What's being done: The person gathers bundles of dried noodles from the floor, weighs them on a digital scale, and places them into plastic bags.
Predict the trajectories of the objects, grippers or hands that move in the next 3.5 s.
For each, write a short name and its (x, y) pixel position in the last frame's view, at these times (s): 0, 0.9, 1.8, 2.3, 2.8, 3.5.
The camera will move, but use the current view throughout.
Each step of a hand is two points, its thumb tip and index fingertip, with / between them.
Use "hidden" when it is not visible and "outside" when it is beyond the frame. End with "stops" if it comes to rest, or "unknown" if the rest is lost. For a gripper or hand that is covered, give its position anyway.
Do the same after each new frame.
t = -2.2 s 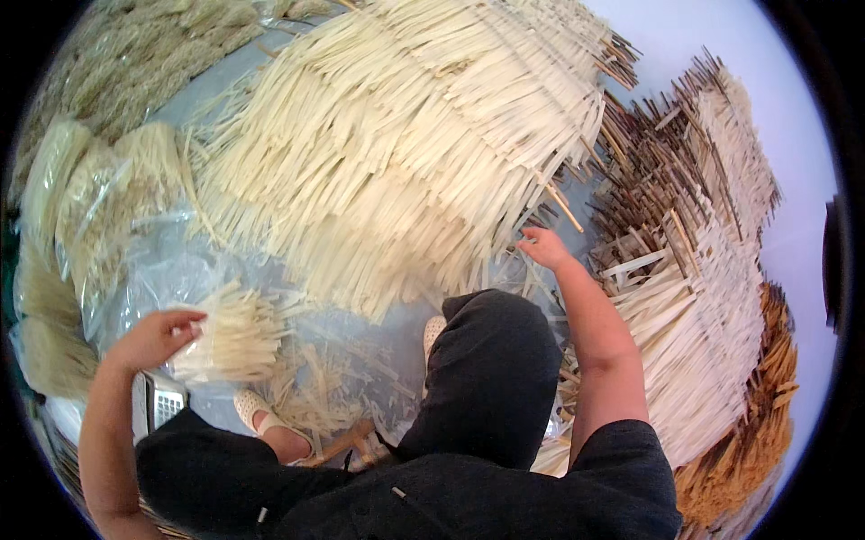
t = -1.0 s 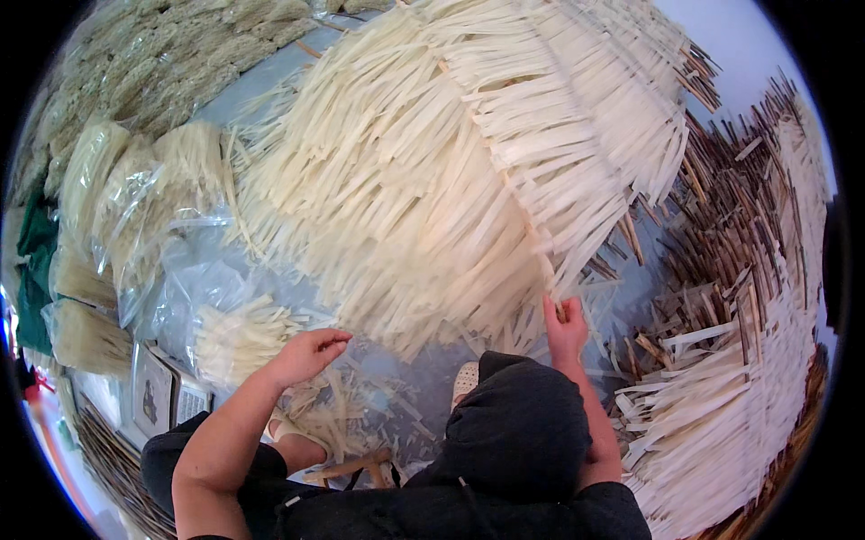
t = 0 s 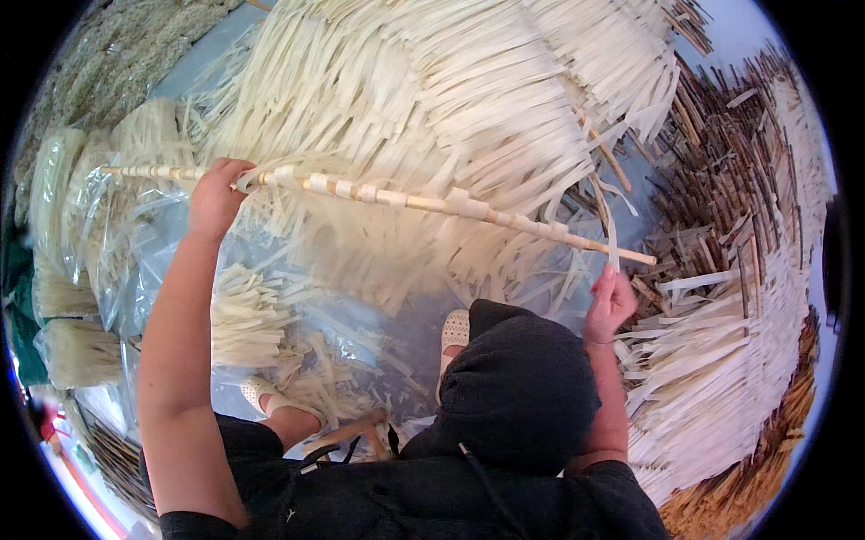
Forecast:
light bamboo pole: (389, 197) (304, 223) (327, 224) (319, 218) (412, 228) (431, 241)
bundle of dried flat noodles: (385, 232) (327, 246) (329, 259) (336, 258) (340, 267) (305, 263)
left hand: (247, 189)/(250, 169) (135, 257)/(143, 255) (185, 241)/(209, 221) (223, 226)/(217, 207) (284, 230)/(266, 226) (374, 244)/(369, 233)
right hand: (594, 262)/(597, 266) (579, 209)/(563, 204) (544, 195)/(499, 188) (477, 191)/(419, 208) (443, 234)/(451, 224) (556, 250)/(572, 238)

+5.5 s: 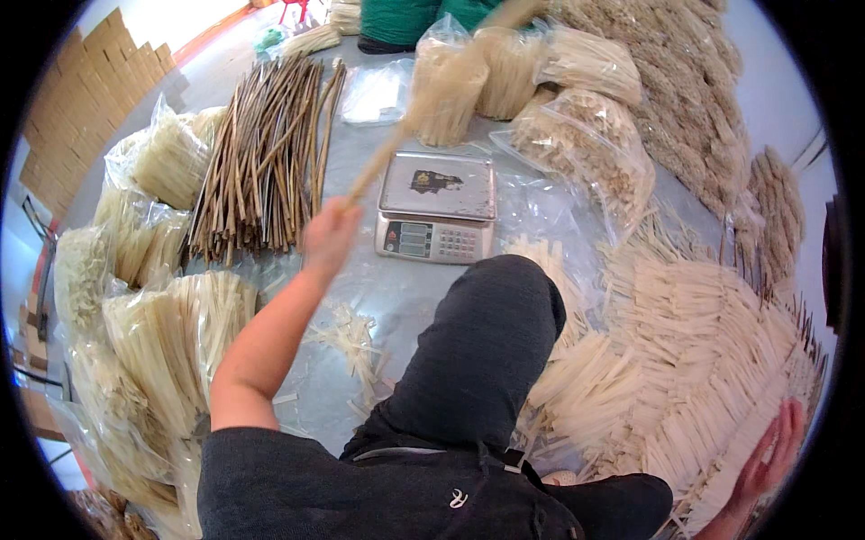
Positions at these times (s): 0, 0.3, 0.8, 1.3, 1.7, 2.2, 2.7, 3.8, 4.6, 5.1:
light bamboo pole: (419, 112) (241, 127) (220, 150) hidden hidden hidden hidden hidden hidden hidden
left hand: (360, 211)/(353, 209) (236, 224)/(232, 236) (212, 232)/(195, 227) (590, 145)/(592, 126) (592, 345)/(581, 329) (574, 360)/(559, 347) (587, 364)/(563, 351) (589, 387)/(580, 375) (547, 398)/(546, 393) (495, 430)/(494, 431)

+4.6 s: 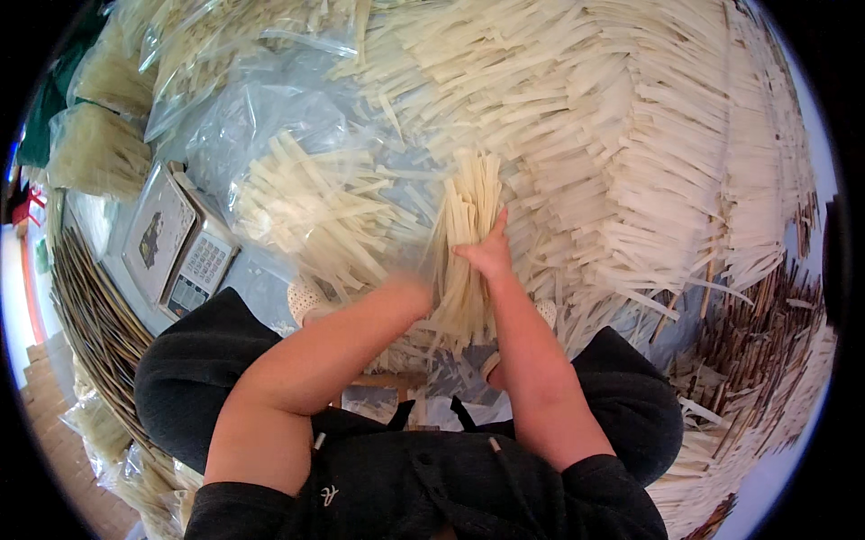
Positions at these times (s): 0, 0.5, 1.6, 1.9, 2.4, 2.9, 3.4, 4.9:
bundle of dried flat noodles: (468, 243) (466, 246) (461, 241) (459, 235) (461, 243) (474, 242) (429, 209) (336, 206)
clear plastic bag of noodles: (308, 202) (308, 202) (308, 202) (308, 202) (308, 202) (309, 195) (292, 189) (294, 179)
left hand: (415, 308)/(414, 297) (408, 367)/(413, 361) (451, 272)/(451, 244) (442, 263)/(449, 251) (368, 208)/(385, 204) (309, 218)/(324, 199) (316, 209)/(323, 182) (297, 193)/(302, 182)
right hand: (460, 249)/(511, 209) (457, 248)/(509, 209) (443, 260)/(494, 211) (443, 258)/(496, 214) (460, 257)/(501, 210) (474, 253)/(503, 215) (434, 224)/(445, 185) (473, 211)/(492, 193)

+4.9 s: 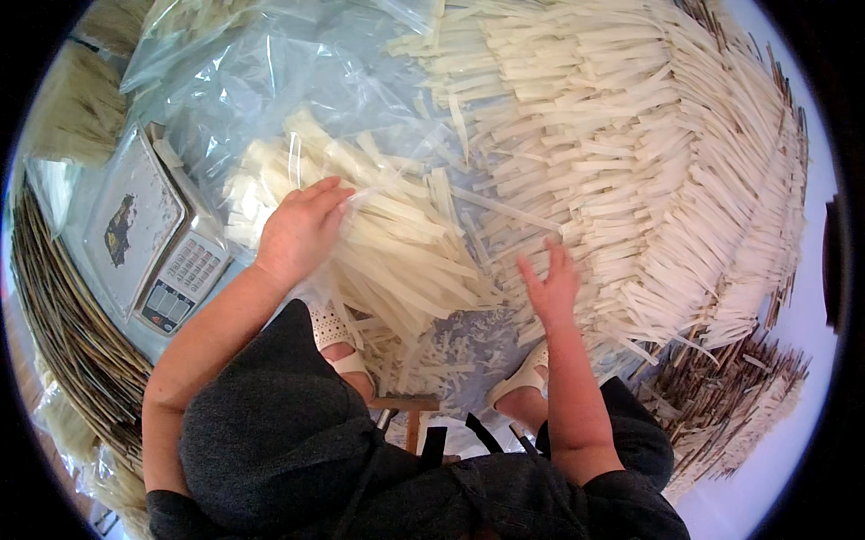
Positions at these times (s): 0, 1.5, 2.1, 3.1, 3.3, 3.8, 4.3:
left hand: (340, 210)/(345, 193) (342, 217)/(350, 197) (323, 200)/(327, 192) (265, 118)/(261, 111) (260, 118)/(255, 125) (237, 154)/(251, 167) (239, 193)/(246, 191)
right hand: (530, 260)/(551, 244) (333, 268)/(325, 224) (436, 232)/(440, 215) (445, 180)/(452, 161) (492, 222)/(489, 224) (487, 244)/(478, 247) (410, 254)/(409, 213)

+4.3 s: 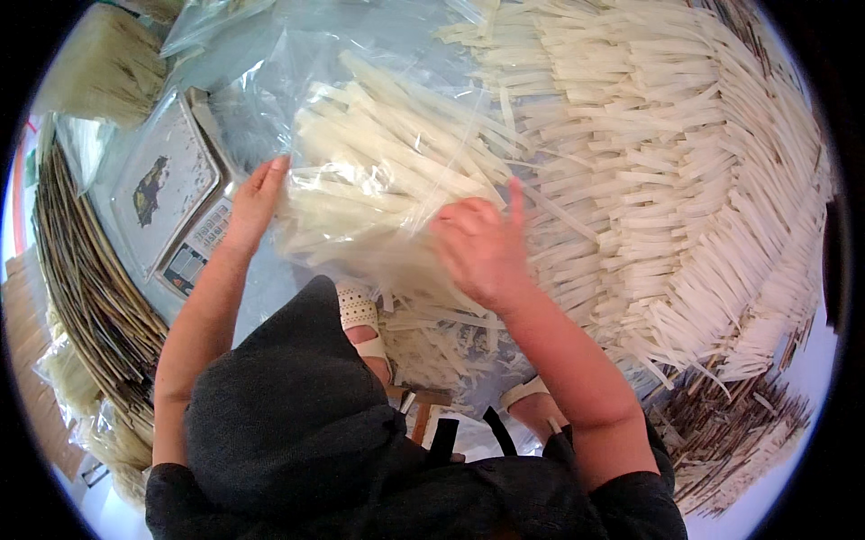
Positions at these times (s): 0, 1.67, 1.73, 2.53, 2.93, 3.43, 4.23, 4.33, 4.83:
clear plastic bag of noodles: (378, 169) (399, 185) (403, 178) (511, 287) stops
brown bamboo pole: hidden hidden hidden (711, 281) (750, 299) (743, 274) (657, 347) (652, 337) (604, 217)
bundle of dried flat noodles: hidden hidden hidden (657, 260) (702, 284) (694, 280) (643, 360) (629, 346) (573, 239)
left hand: (278, 163)/(285, 163) (341, 197)/(345, 153) (339, 205)/(343, 160) (455, 327)/(461, 283) (531, 348)/(539, 312) unknown
right hand: (448, 244)/(452, 202) (494, 259)/(501, 223) (528, 290)/(527, 254) (636, 369)/(640, 376) (691, 364)/(689, 362) (671, 426)/(682, 424) (644, 439)/(649, 434) (657, 436)/(657, 422) (662, 419)/(660, 408)

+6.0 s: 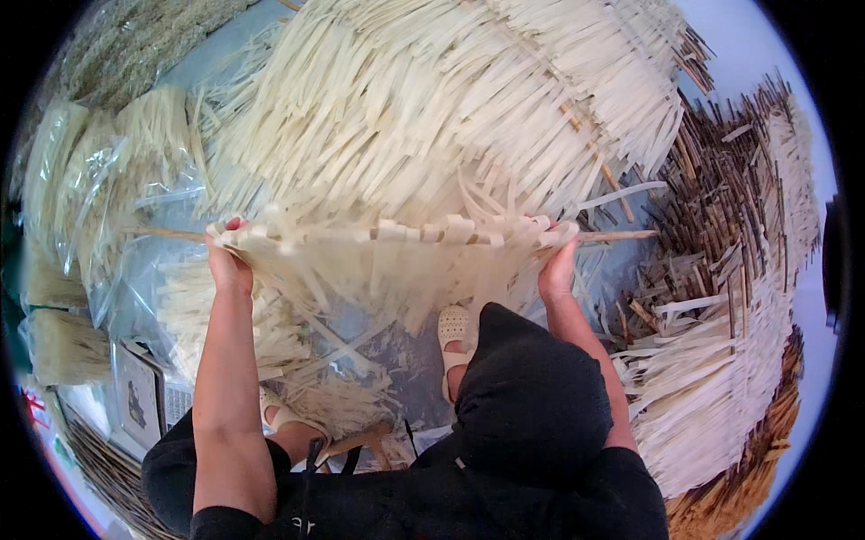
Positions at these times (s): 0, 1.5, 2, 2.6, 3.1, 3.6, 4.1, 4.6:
brown bamboo pole: (399, 234) (400, 221) (424, 242) (523, 252) (577, 257) (608, 278) (632, 244) (158, 538)
bundle of dried flat noodles: (395, 263) (369, 258) (338, 253) (315, 248) (316, 259) (325, 262) (332, 276) (332, 276)
left hand: (202, 223)/(225, 216) (332, 218)/(310, 201) (436, 251)/(439, 232) (391, 249)/(389, 232) (398, 251)/(386, 232) (410, 245)/(401, 229) (395, 238)/(389, 209) (169, 520)/(159, 508)
right hand: (585, 227)/(546, 214) (480, 244)/(482, 228) (480, 259)/(489, 255) (643, 275)/(656, 261) (486, 256)/(499, 253) (510, 270)/(519, 255) (681, 265)/(675, 235) unknown

